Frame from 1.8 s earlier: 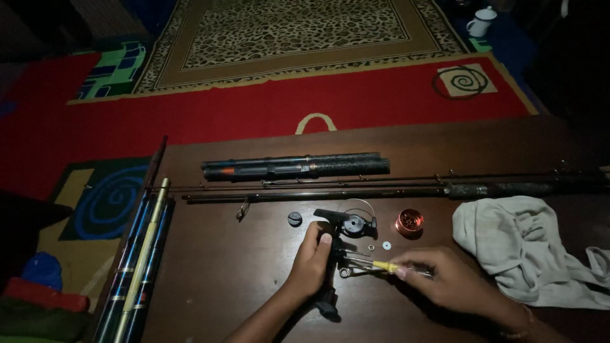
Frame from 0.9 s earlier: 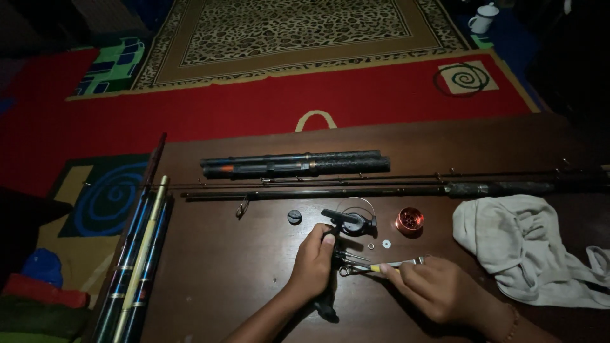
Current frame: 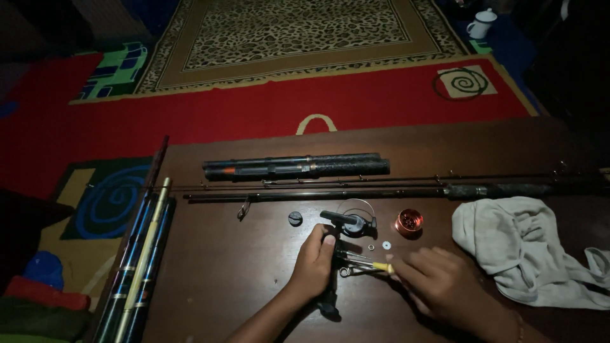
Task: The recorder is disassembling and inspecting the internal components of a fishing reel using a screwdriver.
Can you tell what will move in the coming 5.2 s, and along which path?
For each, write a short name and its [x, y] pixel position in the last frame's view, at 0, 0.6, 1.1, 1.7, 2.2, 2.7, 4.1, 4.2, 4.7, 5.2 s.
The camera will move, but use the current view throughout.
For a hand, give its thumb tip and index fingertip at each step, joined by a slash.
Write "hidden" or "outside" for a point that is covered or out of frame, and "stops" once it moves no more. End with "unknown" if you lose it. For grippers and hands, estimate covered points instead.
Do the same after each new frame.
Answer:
black fishing reel body with crank handle: [336, 250] [334, 249] [332, 247] [333, 250] [333, 253] [332, 252] [331, 249] [328, 240] [327, 245] [330, 241]
left hand: [331, 239]/[336, 241] [327, 237]/[333, 238] [324, 234]/[332, 231] [327, 235]/[333, 238] [329, 237]/[335, 240] [327, 238]/[334, 239] [325, 237]/[332, 238] [335, 243]/[334, 236] [334, 256]/[334, 232] [341, 254]/[337, 229]
right hand: [398, 275]/[392, 261] [399, 273]/[386, 256] [407, 268]/[397, 242] [402, 289]/[396, 281] [409, 278]/[394, 264] [402, 280]/[393, 266] [405, 280]/[389, 259] [404, 277]/[396, 253] [400, 283]/[396, 265] [412, 276]/[407, 257]

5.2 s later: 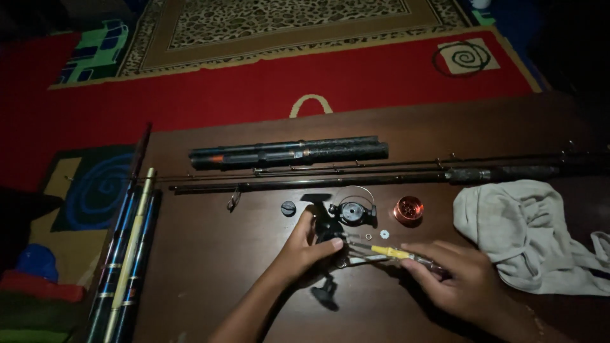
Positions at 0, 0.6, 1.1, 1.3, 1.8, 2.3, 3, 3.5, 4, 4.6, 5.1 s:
black fishing reel body with crank handle: [326, 232] [321, 231] [302, 227] [301, 228] [292, 222] [298, 221] [297, 222] [297, 221] [297, 218] [298, 216] [305, 216]
yellow and clear screwdriver: [393, 252] [398, 246] [376, 276] [372, 283] [350, 274] [346, 274] [351, 273] [352, 273] [355, 271] [359, 268] [358, 266]
left hand: [337, 245]/[333, 219] [312, 217]/[331, 208] [289, 210]/[307, 239] [293, 213]/[303, 214] [278, 209]/[291, 211] [285, 206]/[291, 207] [283, 204]/[290, 210] [283, 205]/[290, 207] [280, 204]/[290, 204] [280, 204]/[292, 203] [291, 203]/[300, 204]
right hand: [410, 266]/[404, 247] [417, 257]/[411, 242] [397, 287]/[390, 278] [394, 298]/[385, 279] [366, 293]/[355, 265] [359, 292]/[349, 261] [365, 291]/[359, 262] [366, 292]/[359, 260] [371, 289]/[362, 259] [377, 286]/[363, 258] [374, 285]/[357, 256]

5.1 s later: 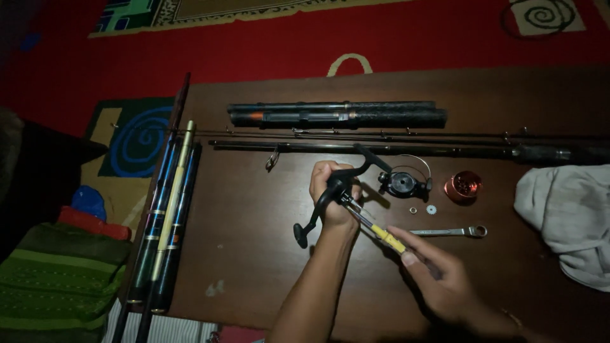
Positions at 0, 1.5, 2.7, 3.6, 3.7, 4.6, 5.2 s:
yellow and clear screwdriver: [392, 241] [387, 241] [413, 228] [411, 227] [413, 227] [411, 227] [424, 226]
right hand: [407, 262]/[391, 230] [397, 247]/[375, 231] [405, 233]/[414, 197] [416, 234]/[408, 221] [411, 232]/[413, 223] [413, 234]/[417, 220] [435, 228]/[419, 215]

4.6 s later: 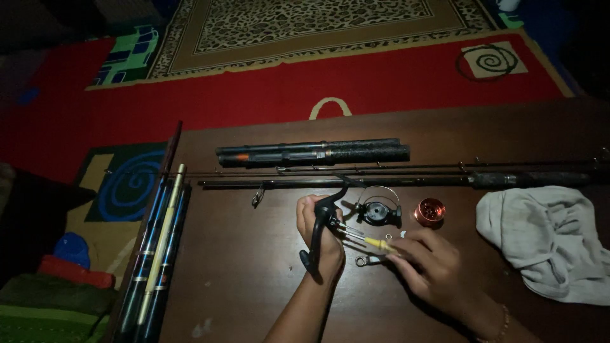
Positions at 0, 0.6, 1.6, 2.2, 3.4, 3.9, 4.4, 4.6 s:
black fishing reel body with crank handle: [324, 212] [322, 212] [358, 216] [379, 237] [385, 245] [384, 252] stops
yellow and clear screwdriver: [382, 246] [392, 245] hidden hidden hidden [397, 234] stops
left hand: [307, 202]/[321, 203] [306, 199]/[318, 203] [341, 208]/[351, 192] [368, 231]/[370, 217] [373, 246]/[373, 238] [371, 245]/[373, 246] [370, 241]/[374, 248] [373, 243]/[374, 251]
right hand: [392, 256]/[393, 242] [410, 249]/[395, 237] [386, 234]/[383, 218] [405, 242]/[409, 205] [411, 252]/[424, 213] [414, 261]/[414, 249] [411, 263]/[415, 247] [412, 266]/[418, 251]

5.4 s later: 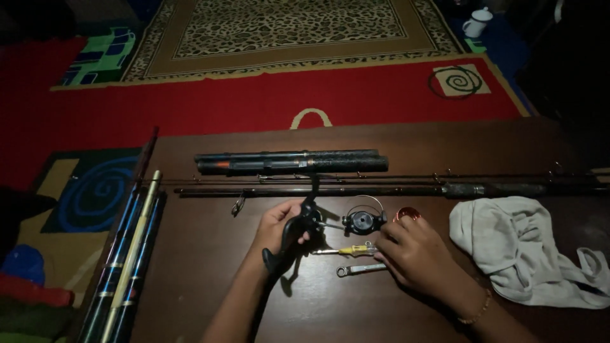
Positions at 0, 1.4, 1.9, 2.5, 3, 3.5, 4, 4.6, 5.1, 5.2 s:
black fishing reel body with crank handle: [307, 222] [304, 227] [305, 225] [304, 223] [304, 226] [308, 227] [311, 229] [316, 235] [321, 237] [321, 236]
yellow and clear screwdriver: [352, 251] [374, 242] [374, 242] [369, 245] [374, 240] [376, 239] [378, 240] stops
left hand: [297, 207]/[308, 204] [297, 213]/[307, 207] [297, 214]/[304, 206] [295, 213]/[302, 206] [297, 217]/[303, 210] [301, 219]/[306, 211] [306, 220]/[311, 212] [311, 224]/[316, 217] stops
right hand: [375, 253]/[379, 243] [402, 251]/[402, 244] [403, 248]/[404, 250] [393, 257]/[395, 249] [395, 244]/[387, 246] [399, 247]/[390, 239] [399, 254]/[393, 237] [392, 252]/[390, 237] [393, 250]/[389, 236] [392, 249]/[390, 229]

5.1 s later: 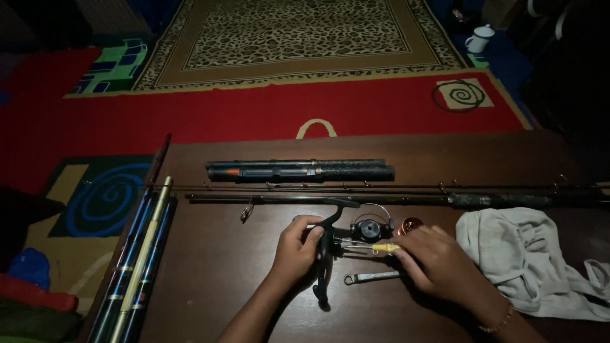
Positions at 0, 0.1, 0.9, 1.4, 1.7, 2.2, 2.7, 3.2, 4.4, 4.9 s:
black fishing reel body with crank handle: [326, 241] [326, 241] [323, 238] [309, 238] [312, 237] [317, 242] [340, 265] [360, 271] [369, 275] [331, 238]
yellow and clear screwdriver: [389, 248] [389, 246] [395, 247] [375, 293] [377, 286] stops
black reel rotor with wire bail: [370, 231] [370, 231] [370, 231] [370, 231] [370, 231] [365, 220] stops
left hand: [320, 231]/[326, 225] [320, 229]/[326, 223] [317, 226]/[324, 221] [321, 252]/[318, 219] [312, 223]/[320, 218] [314, 222]/[327, 222] [338, 240]/[349, 242] [349, 261]/[358, 251] [364, 291]/[352, 265] [320, 240]/[321, 226]
right hand: [397, 255]/[393, 242] [396, 255]/[394, 235] [400, 256]/[397, 238] [380, 294]/[378, 285] [388, 254]/[384, 239] [376, 254]/[370, 229] [370, 288]/[369, 267] [374, 290]/[383, 272] [392, 279]/[389, 262] [367, 291]/[370, 289]

